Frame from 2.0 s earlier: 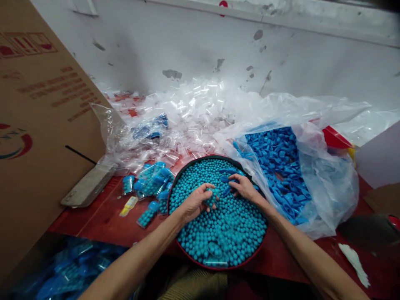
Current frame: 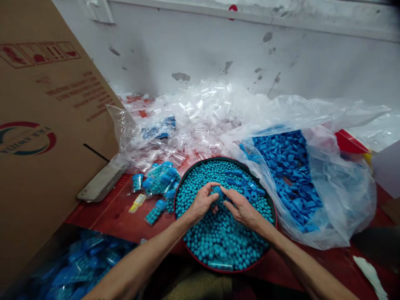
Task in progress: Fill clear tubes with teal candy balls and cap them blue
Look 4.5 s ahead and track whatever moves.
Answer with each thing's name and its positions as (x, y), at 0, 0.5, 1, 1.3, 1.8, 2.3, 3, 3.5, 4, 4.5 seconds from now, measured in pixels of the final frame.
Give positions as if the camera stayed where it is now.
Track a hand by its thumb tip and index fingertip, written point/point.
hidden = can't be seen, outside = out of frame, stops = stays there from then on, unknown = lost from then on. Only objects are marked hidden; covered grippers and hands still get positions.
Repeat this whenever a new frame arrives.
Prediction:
clear tube of teal balls: (215, 200) (218, 196) (219, 201) (221, 205) (183, 189) (114, 217) stops
blue cap: (218, 192) (222, 188) (219, 192) (218, 193) (187, 180) (104, 215) stops
clear tube of teal balls: hidden hidden hidden hidden hidden hidden (223, 197) (212, 195) (219, 203) (212, 203)
left hand: (221, 195)/(221, 187) (224, 194)/(221, 182) (226, 195)/(226, 188) (227, 195)/(224, 192) (190, 184)/(187, 175) (195, 188)/(198, 181) (228, 202)/(227, 192) (219, 196)/(217, 192) (226, 197)/(224, 194) (219, 196)/(216, 196)
right hand: (226, 202)/(219, 191) (224, 199)/(221, 184) (215, 216)/(219, 184) (215, 213)/(216, 187) (230, 198)/(229, 179) (245, 229)/(227, 215) (226, 202)/(229, 206) (223, 178)/(224, 184) (236, 167)/(233, 174) (231, 182)/(231, 181)

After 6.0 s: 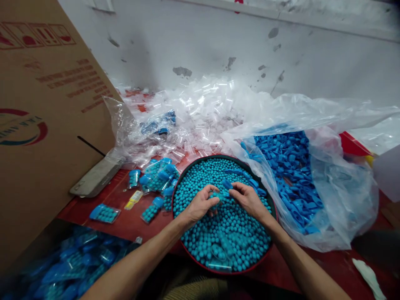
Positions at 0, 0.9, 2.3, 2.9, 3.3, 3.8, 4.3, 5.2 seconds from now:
clear tube of teal balls: (216, 198) (214, 203) (218, 207) (219, 203) (156, 175) hidden hidden hidden
blue cap: (227, 186) (218, 194) (218, 196) (215, 192) (159, 167) hidden hidden hidden
clear tube of teal balls: hidden hidden hidden hidden hidden (233, 211) (222, 213) (214, 202)
left hand: (220, 199)/(219, 193) (221, 200)/(222, 188) (227, 200)/(226, 192) (223, 194)/(220, 190) (165, 171)/(161, 160) (231, 211)/(237, 202) (227, 214)/(226, 209) (217, 198)/(216, 193)
right hand: (230, 190)/(228, 192) (227, 201)/(222, 202) (216, 221)/(219, 189) (213, 217)/(214, 186) (249, 247)/(235, 223) (241, 214)/(236, 209) (229, 222)/(230, 216) (241, 183)/(234, 179)

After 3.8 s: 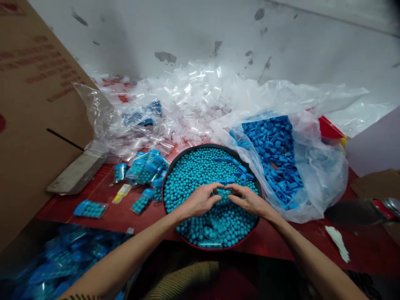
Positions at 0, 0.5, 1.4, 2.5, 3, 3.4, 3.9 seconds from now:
clear tube of teal balls: (222, 195) (211, 198) (203, 189) (203, 192) (203, 190) (203, 190) (208, 192)
blue cap: hidden hidden (228, 162) (205, 183) (211, 184) (204, 181) (207, 182)
left hand: (220, 195)/(225, 187) (215, 198)/(215, 194) (206, 184)/(205, 180) (208, 187)/(208, 178) (209, 188)/(208, 181) (208, 186)/(207, 173) (212, 186)/(212, 179)
right hand: (229, 197)/(225, 193) (217, 205)/(219, 200) (229, 169)/(223, 166) (213, 188)/(205, 186) (215, 187)/(210, 178) (203, 199)/(204, 175) (202, 200)/(207, 176)

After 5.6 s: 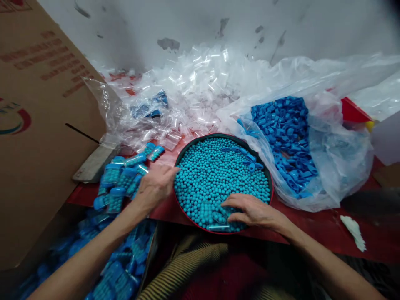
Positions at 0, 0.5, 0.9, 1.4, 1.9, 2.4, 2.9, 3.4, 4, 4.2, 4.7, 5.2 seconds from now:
clear tube of teal balls: hidden (224, 181) (217, 175) (210, 173) (212, 175) (210, 170) (211, 169) (216, 171) (216, 174) (217, 175) stops
blue cap: hidden hidden hidden (230, 161) (227, 157) (218, 164) (215, 162) (219, 163) (219, 166) (219, 167) (222, 169) (218, 171)
left hand: (174, 178)/(179, 172) (227, 185)/(231, 179) (217, 166)/(221, 168) (213, 169)/(213, 166) (217, 170)/(216, 167) (214, 166)/(213, 163) (215, 167)/(216, 163) (221, 171)/(219, 158) (221, 171)/(221, 161) (221, 172)/(221, 162) (224, 177)/(223, 163) (222, 175)/(221, 167)
right hand: (229, 221)/(220, 208) (227, 181)/(231, 189) (226, 155)/(223, 150) (234, 160)/(227, 157) (227, 159)/(225, 160) (228, 163)/(222, 158) (223, 167)/(216, 157) (226, 165)/(222, 162) (226, 168)/(219, 164) (226, 170)/(218, 168) (229, 170)/(219, 171) (227, 177)/(218, 168)

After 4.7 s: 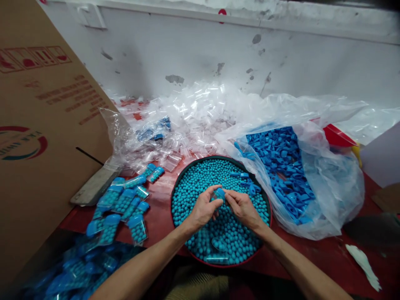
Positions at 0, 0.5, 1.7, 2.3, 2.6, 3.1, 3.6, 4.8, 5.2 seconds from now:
clear tube of teal balls: (217, 201) (215, 202) (216, 206) (196, 200) (182, 203) (202, 208) (187, 202) (107, 220) (107, 220)
blue cap: (220, 193) (216, 195) (212, 194) (197, 190) (183, 191) (199, 196) (188, 192) (94, 225) (94, 225)
left hand: (223, 201)/(222, 186) (221, 199)/(219, 190) (221, 197)/(219, 193) (200, 191)/(196, 182) (183, 193)/(184, 183) (205, 200)/(203, 191) (191, 193)/(189, 187) (222, 208)/(222, 203) (217, 199)/(217, 196)
right hand: (227, 194)/(218, 194) (225, 201)/(217, 192) (211, 218)/(212, 189) (216, 212)/(214, 185) (206, 226)/(204, 194) (200, 219)/(201, 190) (198, 224)/(199, 189) (224, 210)/(227, 208) (233, 174)/(232, 173)

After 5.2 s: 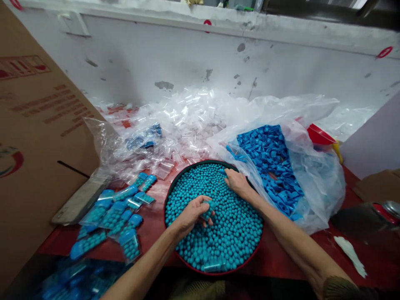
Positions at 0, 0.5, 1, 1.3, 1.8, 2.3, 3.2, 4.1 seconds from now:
clear tube of teal balls: (207, 212) (203, 202) (205, 207) (206, 204) (206, 204) (208, 213) (203, 211) (208, 215)
blue cap: hidden (209, 198) (209, 196) (213, 196) (214, 198) (213, 208) (205, 202) (205, 202)
left hand: (209, 206)/(209, 203) (209, 202)/(208, 195) (210, 204)/(209, 195) (210, 206)/(210, 193) (208, 208)/(210, 193) (212, 215)/(217, 201) (210, 206)/(209, 199) (211, 207)/(210, 202)
right hand: (224, 179)/(223, 178) (213, 201)/(208, 196) (217, 201)/(212, 194) (219, 194)/(216, 193) (216, 204)/(215, 208) (221, 213)/(228, 221) (216, 204)/(211, 203) (202, 225)/(207, 198)

